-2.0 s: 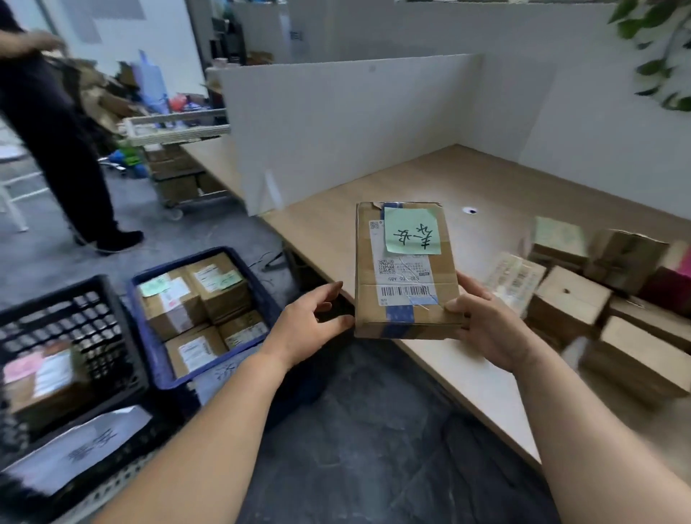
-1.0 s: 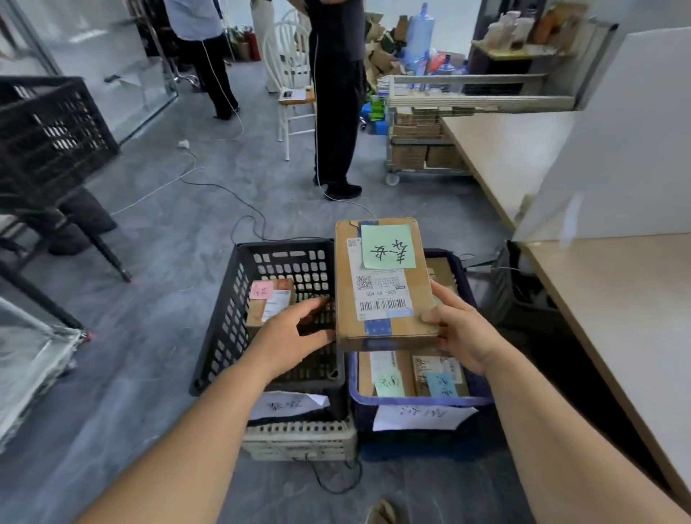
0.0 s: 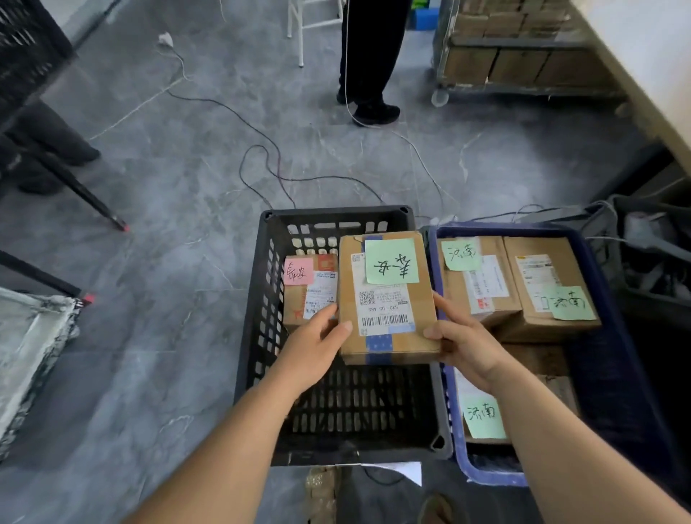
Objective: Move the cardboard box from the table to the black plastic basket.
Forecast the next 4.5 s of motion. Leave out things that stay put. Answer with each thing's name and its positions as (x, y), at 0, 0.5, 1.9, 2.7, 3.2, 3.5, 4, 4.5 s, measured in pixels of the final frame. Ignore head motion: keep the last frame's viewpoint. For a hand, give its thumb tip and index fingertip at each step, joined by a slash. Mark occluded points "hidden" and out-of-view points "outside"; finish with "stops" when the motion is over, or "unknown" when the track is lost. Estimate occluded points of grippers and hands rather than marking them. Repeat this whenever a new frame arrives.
cardboard box with blue tape and green note: (387, 296) (369, 284) (365, 292) stops
left hand: (348, 320)/(347, 295) (346, 306)/(339, 286) (369, 302)/(360, 274) unknown
right hand: (422, 334)/(421, 293) (393, 303)/(406, 275) (444, 317)/(449, 303) unknown

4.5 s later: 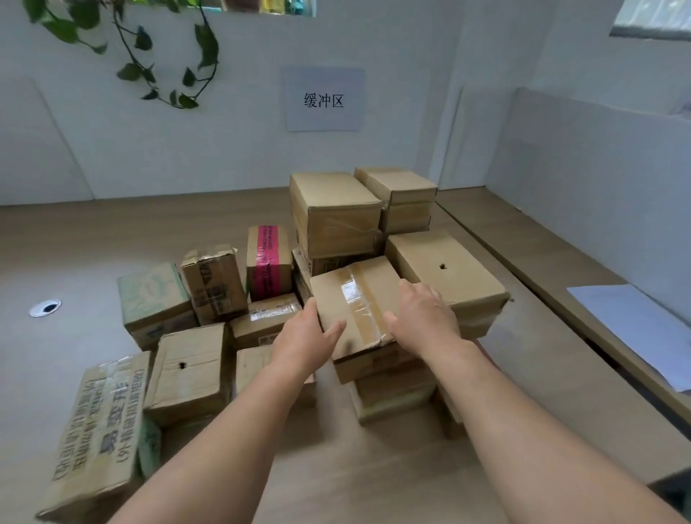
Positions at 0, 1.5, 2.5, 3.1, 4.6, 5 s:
flat cardboard box with printed edges and green note: (365, 313) (294, 338) (184, 425) outside hidden hidden
left hand: (344, 316)/(319, 297) (238, 363)/(239, 323) outside/(58, 471) outside unknown
right hand: (390, 309)/(399, 291) (347, 357)/(333, 308) (268, 478)/(243, 374) outside/(75, 488) unknown

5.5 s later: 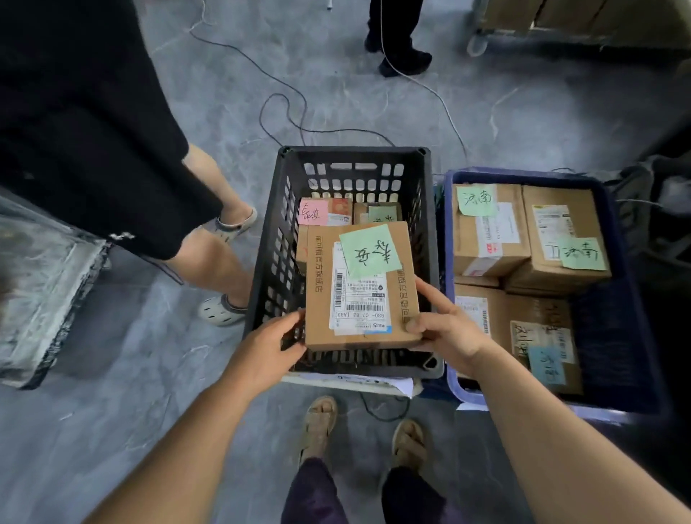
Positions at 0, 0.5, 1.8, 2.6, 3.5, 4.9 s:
flat cardboard box with printed edges and green note: (362, 284) (325, 292) (320, 304) stops
left hand: (303, 343)/(307, 305) (273, 298)/(269, 267) (276, 277)/(266, 255) (639, 513)/(642, 418) unknown
right hand: (408, 330)/(402, 277) (355, 328)/(362, 292) (374, 301)/(381, 286) outside unknown

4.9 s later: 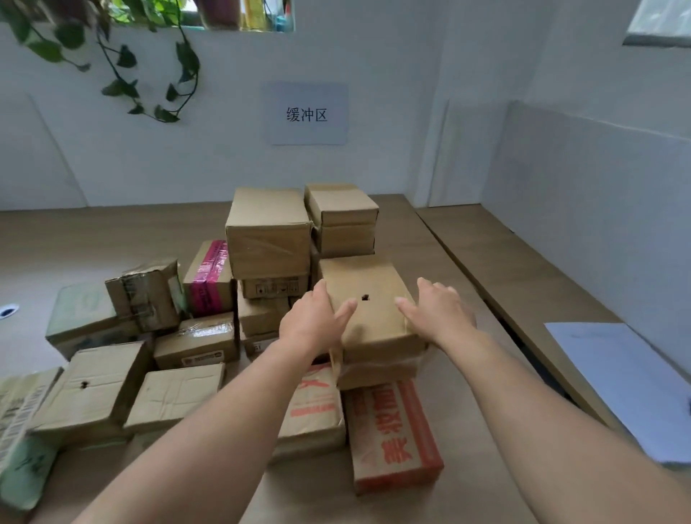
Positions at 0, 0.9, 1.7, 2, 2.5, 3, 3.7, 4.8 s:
cardboard box with scribbled label and green note: (369, 316) (381, 291) (318, 318) (293, 323) (179, 405) outside hidden hidden
left hand: (354, 295)/(321, 275) (298, 265)/(320, 294) (279, 340)/(272, 313) (258, 355)/(250, 332) (119, 515)/(72, 476) outside unknown
right hand: (400, 294)/(419, 284) (427, 255)/(403, 307) (365, 340)/(355, 298) (343, 360)/(320, 308) (261, 406)/(215, 363) outside unknown

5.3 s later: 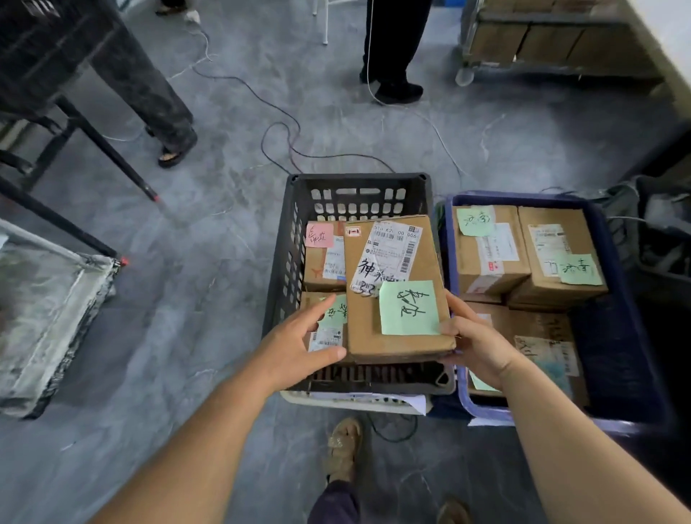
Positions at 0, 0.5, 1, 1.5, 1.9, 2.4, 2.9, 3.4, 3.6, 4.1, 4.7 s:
cardboard box with scribbled label and green note: (396, 288) (379, 300) (389, 321) (386, 329) (386, 335) (386, 335) hidden hidden hidden hidden hidden
left hand: (345, 351)/(336, 290) (351, 324)/(339, 294) (367, 342)/(356, 313) (357, 353)/(367, 324) (366, 328)/(363, 301) (451, 256)/(451, 212) outside unknown
right hand: (437, 332)/(427, 289) (403, 332)/(404, 300) (403, 336)/(419, 307) (388, 352)/(393, 327) (398, 336)/(402, 326) (495, 275)/(500, 265) outside unknown

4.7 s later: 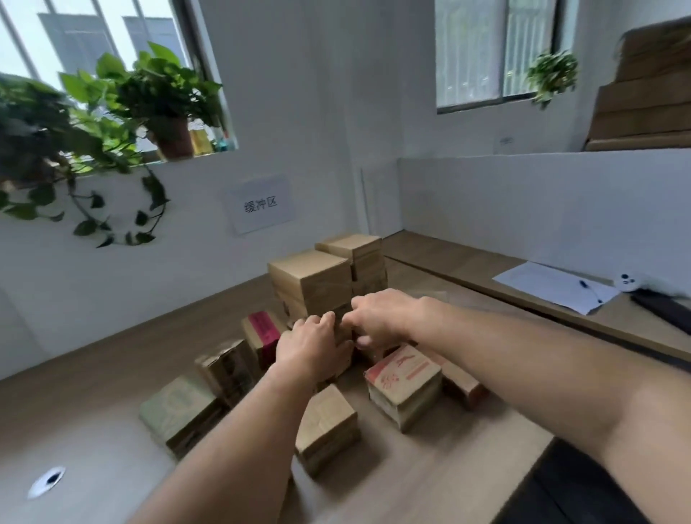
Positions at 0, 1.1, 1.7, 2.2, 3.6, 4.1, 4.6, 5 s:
cardboard box with large pink note: (310, 280) (315, 274) (310, 269) (311, 265) (286, 284) (270, 327) (210, 468) outside
left hand: (353, 337)/(334, 313) (300, 270)/(285, 276) (303, 274)/(290, 283) (256, 256)/(286, 282) (287, 335)/(242, 294) (253, 415)/(197, 399) outside unknown
right hand: (352, 341)/(341, 325) (321, 263)/(330, 267) (326, 261)/(328, 263) (337, 221)/(332, 259) (339, 303)/(315, 269) (334, 337)/(294, 306) (307, 449)/(239, 417) outside

